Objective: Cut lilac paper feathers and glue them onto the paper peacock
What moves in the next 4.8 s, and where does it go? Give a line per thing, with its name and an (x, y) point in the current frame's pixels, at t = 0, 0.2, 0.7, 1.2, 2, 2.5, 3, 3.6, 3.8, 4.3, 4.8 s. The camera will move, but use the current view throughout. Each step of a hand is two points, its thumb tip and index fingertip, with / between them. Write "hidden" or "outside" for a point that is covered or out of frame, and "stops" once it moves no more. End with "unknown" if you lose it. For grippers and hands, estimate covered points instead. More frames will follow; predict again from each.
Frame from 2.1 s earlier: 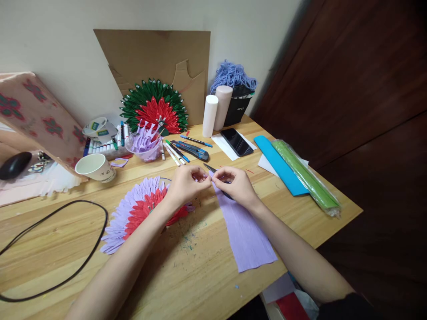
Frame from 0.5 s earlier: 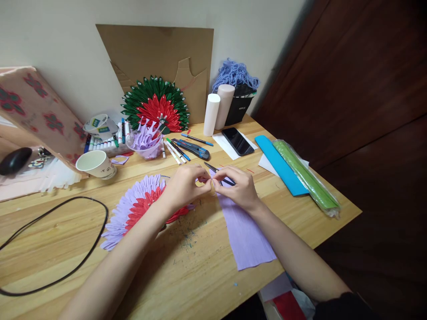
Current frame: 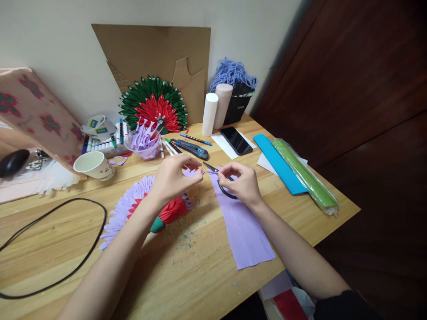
left hand: (202, 172)/(203, 171) (208, 180)/(211, 178) (202, 175)/(204, 176) (207, 168)/(205, 176) (211, 168)/(208, 168) (213, 171)/(207, 166) (214, 175)/(209, 165) (212, 180)/(212, 168) (212, 181)/(212, 168) (210, 181)/(213, 176) (211, 172)/(209, 178)

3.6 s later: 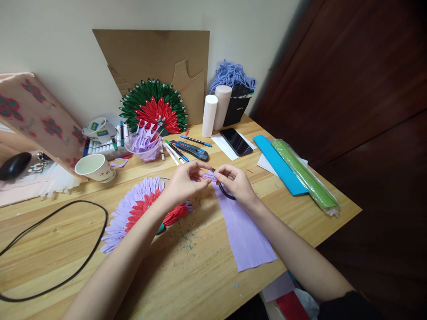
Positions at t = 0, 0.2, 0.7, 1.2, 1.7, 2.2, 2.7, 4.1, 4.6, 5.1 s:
small lilac paper feather: (209, 177) (209, 176) (208, 177) (210, 175) (207, 174) (196, 161) (194, 158) (196, 162) (194, 161) (211, 173)
black scissors: (221, 183) (221, 183) (221, 183) (221, 183) (221, 183) (222, 170) (200, 187) (207, 188) (221, 176) (221, 175)
left hand: (212, 181)/(212, 169) (212, 183)/(213, 170) (211, 183)/(213, 178) (211, 173)/(209, 180) (210, 178)/(207, 182) (200, 164)/(199, 166) (197, 162)/(197, 164) (199, 165)/(198, 171) (196, 162)/(197, 166) (211, 175)/(211, 175)
right hand: (214, 173)/(215, 176) (212, 177)/(214, 174) (211, 179)/(213, 175) (212, 177)/(213, 174) (221, 174)/(222, 171) (219, 177)/(224, 179) (210, 186)/(198, 197) (200, 191)/(202, 198) (215, 185)/(222, 187) (220, 174)/(214, 168)

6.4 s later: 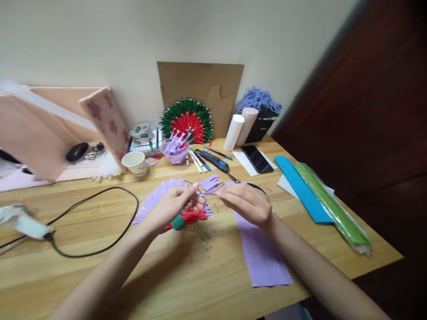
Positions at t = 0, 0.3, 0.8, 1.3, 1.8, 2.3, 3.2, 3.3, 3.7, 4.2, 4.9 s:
small lilac paper feather: (202, 188) (150, 222) (35, 262) outside outside outside outside outside outside (74, 239) (166, 214)
white hot glue gun: (24, 222) (24, 222) (24, 222) (16, 230) (12, 260) (18, 257) (22, 254) (21, 255) (26, 224) (35, 220) (35, 220)
left hand: (202, 184)/(206, 204) (146, 219)/(147, 235) (21, 266)/(39, 262) outside outside outside outside outside outside (62, 243)/(76, 242) (162, 213)/(163, 220)
right hand: (226, 200)/(217, 197) (169, 228)/(159, 228) (64, 224)/(79, 212) (17, 245)/(28, 244) (23, 272)/(21, 270) (27, 270)/(24, 261) (31, 267)/(34, 259) (32, 266)/(33, 259) (33, 237)/(39, 236) (88, 221)/(87, 218) (175, 217)/(172, 211)

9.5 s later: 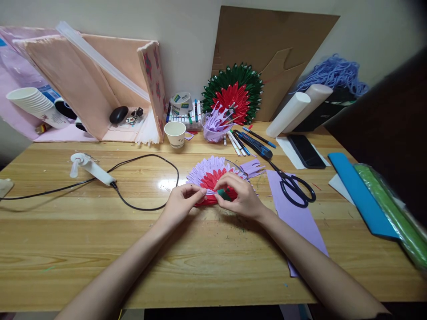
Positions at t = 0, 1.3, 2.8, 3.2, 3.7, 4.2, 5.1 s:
small lilac paper feather: (210, 192) (210, 192) (191, 183) (126, 202) (62, 214) (53, 217) (57, 218)
white hot glue gun: (92, 168) (92, 168) (92, 168) (92, 168) (89, 173) (78, 196) (85, 205)
left hand: (209, 191)/(206, 197) (207, 191)/(204, 195) (190, 184)/(191, 184) (121, 206)/(128, 202) (55, 216)/(63, 212) (45, 219)/(52, 215) (52, 218)/(57, 216)
right hand: (218, 194)/(217, 193) (221, 193)/(220, 194) (219, 181)/(220, 188) (166, 181)/(170, 183) (85, 186)/(91, 175) (82, 211)/(97, 221) (92, 218)/(108, 227)

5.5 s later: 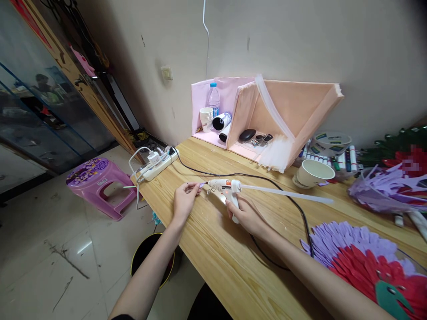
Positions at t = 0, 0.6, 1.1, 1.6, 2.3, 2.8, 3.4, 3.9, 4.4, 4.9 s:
small lilac paper feather: (201, 185) (200, 183) (226, 195) (303, 229) outside outside outside outside (406, 248) (401, 247)
white hot glue gun: (228, 189) (226, 163) stops
left hand: (201, 184)/(199, 184) (199, 184)/(198, 183) (227, 196)/(218, 189) (302, 230)/(282, 214) outside/(420, 280) outside outside (385, 229)/(381, 228) (380, 226)/(377, 224) (376, 226)/(375, 223)
right hand: (227, 201)/(230, 215) (223, 169)/(223, 170) (244, 197)/(244, 188) (311, 242)/(301, 237) outside/(426, 281) outside outside outside (420, 246)/(417, 252) (413, 246)/(409, 247)

